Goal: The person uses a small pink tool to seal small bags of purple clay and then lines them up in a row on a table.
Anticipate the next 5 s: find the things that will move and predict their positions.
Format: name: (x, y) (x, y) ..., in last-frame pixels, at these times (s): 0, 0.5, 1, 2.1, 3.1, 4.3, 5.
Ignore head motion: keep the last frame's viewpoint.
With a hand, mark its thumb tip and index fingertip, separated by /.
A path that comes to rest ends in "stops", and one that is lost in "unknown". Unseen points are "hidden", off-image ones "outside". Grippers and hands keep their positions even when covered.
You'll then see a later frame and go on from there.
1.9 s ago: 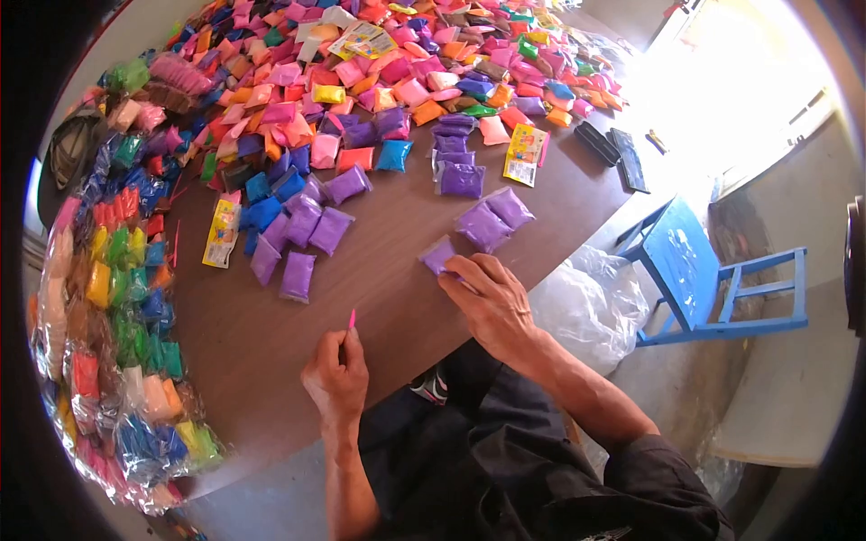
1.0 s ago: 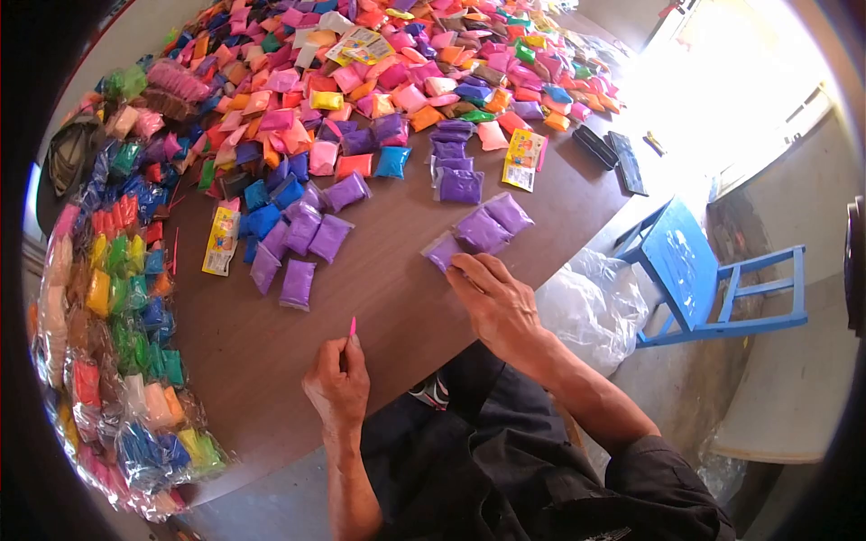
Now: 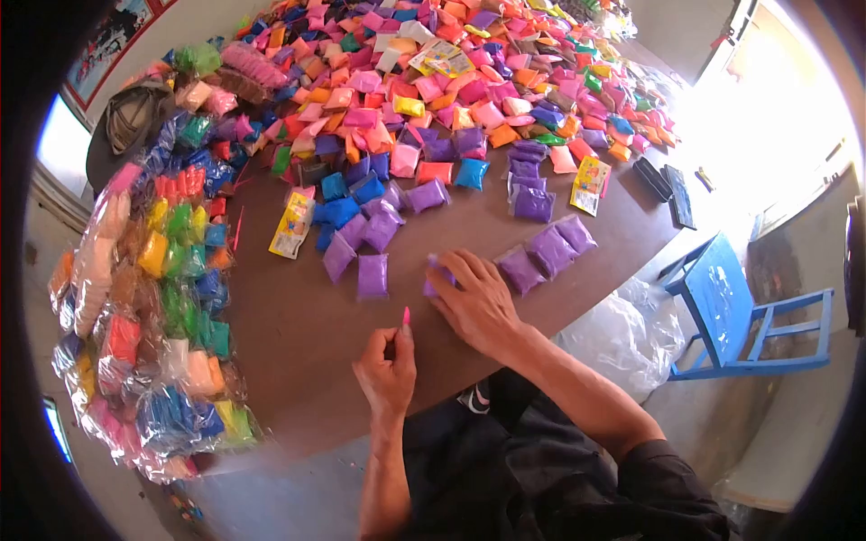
small pink tool: (406, 318) (411, 321) (446, 336) (447, 321) (452, 363) (409, 343) (408, 343)
bag of purple clay: (438, 279) (459, 345) (462, 345) (464, 347) (461, 348) (453, 351) (458, 345)
left hand: (405, 326)/(402, 334) (408, 329)/(406, 338) (440, 344)/(433, 346) (445, 328)/(429, 337) (446, 366)/(436, 379) (414, 355)/(405, 368) (407, 349)/(397, 364)
right hand: (438, 302)/(432, 272) (469, 369)/(459, 351) (480, 372)/(466, 354) (472, 368)/(467, 351) (467, 375)/(467, 355) (466, 369)/(465, 356) (486, 360)/(474, 348)

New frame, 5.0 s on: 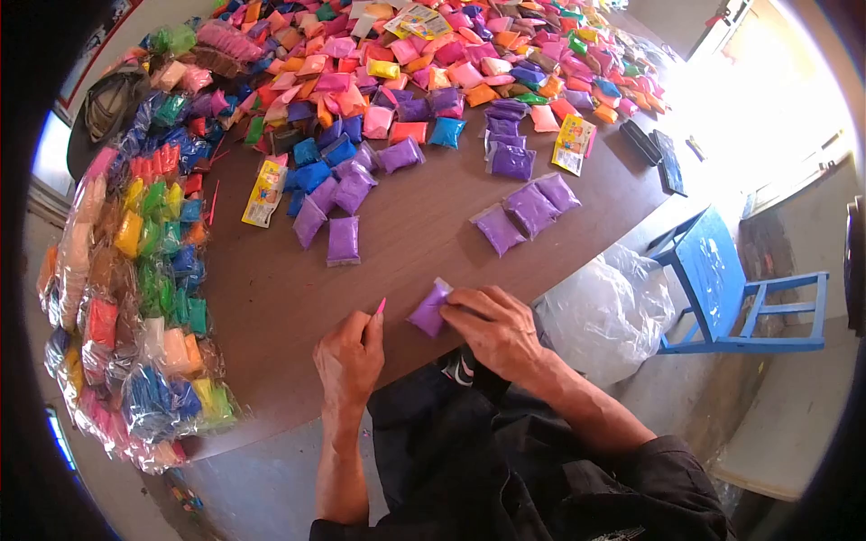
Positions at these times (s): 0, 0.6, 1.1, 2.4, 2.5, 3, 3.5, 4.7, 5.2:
small pink tool: (380, 308) (434, 298) (404, 275) (385, 287) (386, 287) (385, 287) (385, 288) (295, 307) (316, 336)
bag of purple clay: (432, 310) (441, 304) (443, 307) (498, 219) (496, 219) (496, 219) (499, 219) (503, 225) (503, 225)
bag of purple clay: (344, 239) (344, 239) (344, 239) (344, 239) (344, 239) (344, 239) (344, 239) (343, 245) (381, 291)
left hand: (379, 316)/(369, 331) (426, 304)/(415, 311) (400, 283)/(388, 297) (383, 295)/(376, 307) (383, 297)/(375, 309) (383, 297)/(375, 309) (383, 298)/(376, 308) (289, 319)/(285, 325) (313, 345)/(307, 346)
right hand: (462, 325)/(449, 312) (455, 338)/(446, 319) (472, 335)/(456, 317) (506, 260)/(496, 234) (503, 265)/(492, 238) (507, 259)/(498, 241) (505, 260)/(498, 236) (362, 258)/(351, 240) (390, 309)/(379, 285)

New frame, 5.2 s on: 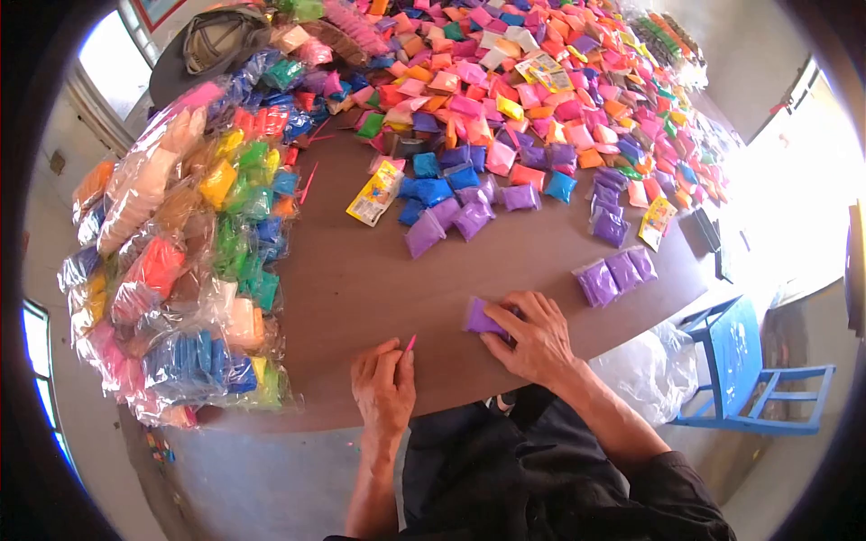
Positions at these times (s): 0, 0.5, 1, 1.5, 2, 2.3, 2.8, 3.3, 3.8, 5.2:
small pink tool: (410, 345) (479, 356) (498, 336) (529, 338) (518, 329) (525, 337) (516, 339) (520, 360) (517, 352) (493, 341)
bag of purple clay: (487, 318) (523, 350) (531, 354) (538, 351) (534, 356) (535, 355) (531, 356) (529, 350) (528, 349) (523, 345)
left hand: (404, 353)/(398, 353) (474, 365)/(471, 358) (496, 345)/(489, 347) (524, 338)/(516, 340) (517, 336)/(508, 337) (521, 345)/(513, 348) (511, 347)/(503, 349) (516, 363)/(509, 366) (510, 358)/(504, 363) (491, 349)/(484, 353)
right hand: (491, 336)/(490, 312) (521, 366)/(526, 352) (527, 377)/(525, 358) (531, 373)/(532, 356) (531, 375)/(542, 360) (531, 378)/(542, 363) (528, 379)/(542, 364) (530, 387)/(539, 357) (531, 381)/(539, 359) (530, 369)/(533, 359)

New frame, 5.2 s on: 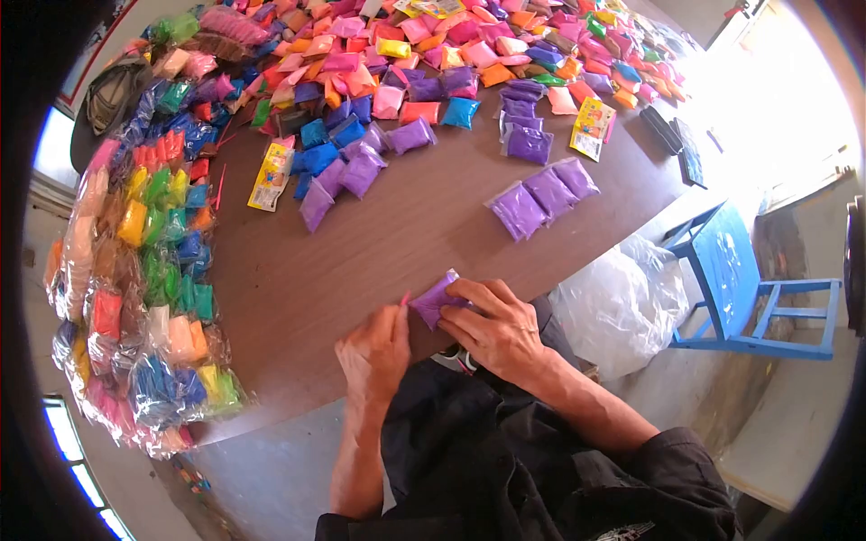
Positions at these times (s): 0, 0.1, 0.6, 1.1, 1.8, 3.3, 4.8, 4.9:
small pink tool: (405, 302) (404, 301) (414, 309) (412, 292) (425, 289) (358, 308) stops
bag of purple clay: (437, 300) (437, 300) (437, 299) (438, 299) (443, 297) (463, 264) (484, 230) (484, 230)
left hand: (404, 311)/(397, 317) (404, 313)/(397, 321) (408, 315)/(403, 323) (407, 300)/(400, 308) (417, 293)/(406, 310) (357, 316)/(352, 325) stops
right hand: (450, 327)/(448, 316) (448, 326)/(448, 315) (445, 323)/(444, 314) (445, 324)/(445, 315) (445, 323)/(446, 314) (491, 297)/(478, 277) (420, 263)/(412, 247) (384, 248)/(386, 237)

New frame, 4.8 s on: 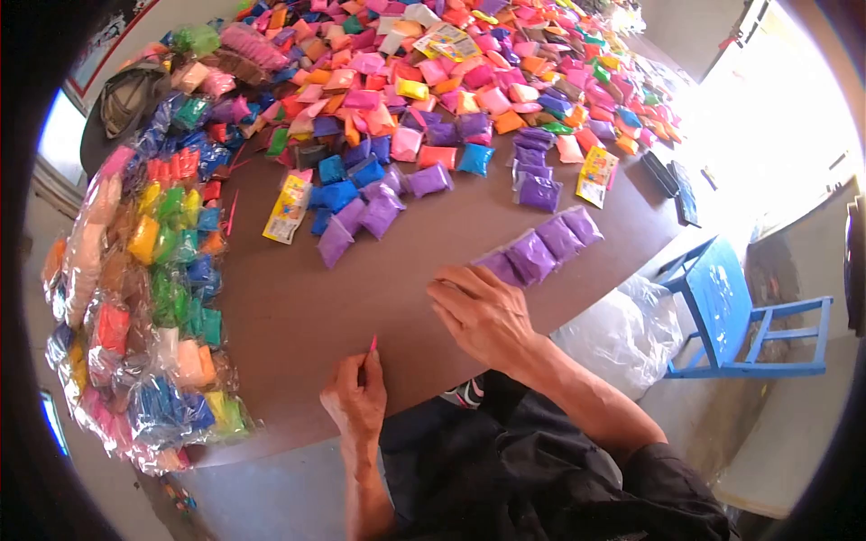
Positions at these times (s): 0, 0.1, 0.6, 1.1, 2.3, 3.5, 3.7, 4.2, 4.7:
small pink tool: (374, 345) (371, 345) (370, 344) (367, 344) (366, 342) (423, 340) (437, 333) (442, 325) (422, 327)
bag of purple clay: (334, 242) (334, 242) (343, 241) (431, 319) (427, 339) (441, 339) (443, 337) (450, 349) (462, 348)
left hand: (372, 353)/(367, 360) (370, 351)/(365, 360) (367, 351)/(363, 362) (365, 351)/(361, 359) (366, 351)/(362, 358) (417, 346)/(413, 342) (430, 341)/(428, 337) (436, 327)/(427, 334) (408, 329)/(400, 337)
right hand: (441, 305)/(434, 290) (406, 289)/(409, 279) (356, 242)/(364, 237) (440, 354)/(435, 346) (427, 373)/(426, 329) (455, 363)/(442, 344) (455, 365)/(442, 347) (453, 374)/(442, 360) (460, 371)/(459, 355)

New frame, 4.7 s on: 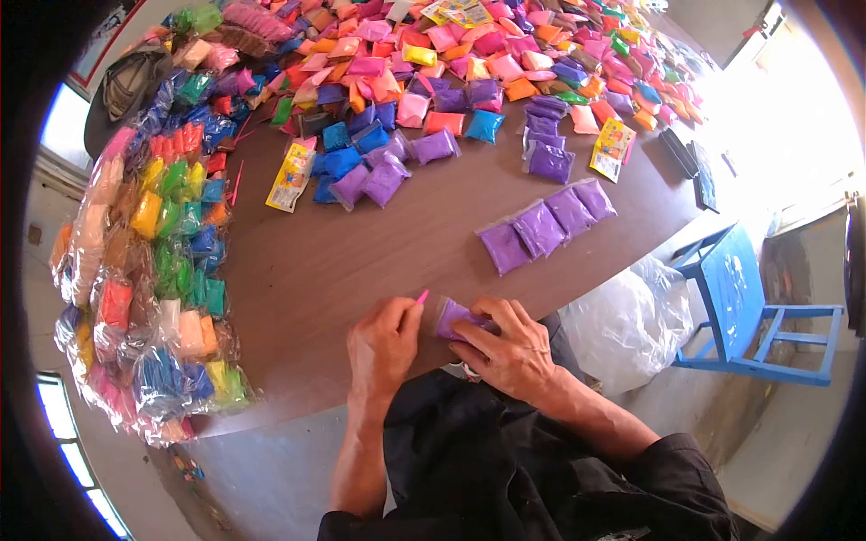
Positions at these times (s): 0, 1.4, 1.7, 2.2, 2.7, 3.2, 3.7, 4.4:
small pink tool: (422, 298) (397, 308) (402, 304) (444, 300) (436, 331) (416, 320) (397, 304) (400, 313)
bag of purple clay: (461, 322) (442, 315) (441, 316) (444, 317) (442, 316) (442, 319) (446, 315) (434, 316)
left hand: (407, 299)/(399, 307) (395, 318)/(390, 319) (401, 315)/(396, 314) (434, 298)/(428, 293) (429, 336)/(423, 335) (414, 328)/(409, 328) (394, 314)/(387, 314) (402, 327)/(396, 328)
right hand: (459, 346)/(458, 329) (441, 345)/(441, 322) (442, 349)/(440, 321) (445, 349)/(442, 319) (454, 356)/(453, 327) (462, 348)/(454, 328) (446, 346)/(448, 329) (445, 337)/(441, 322)

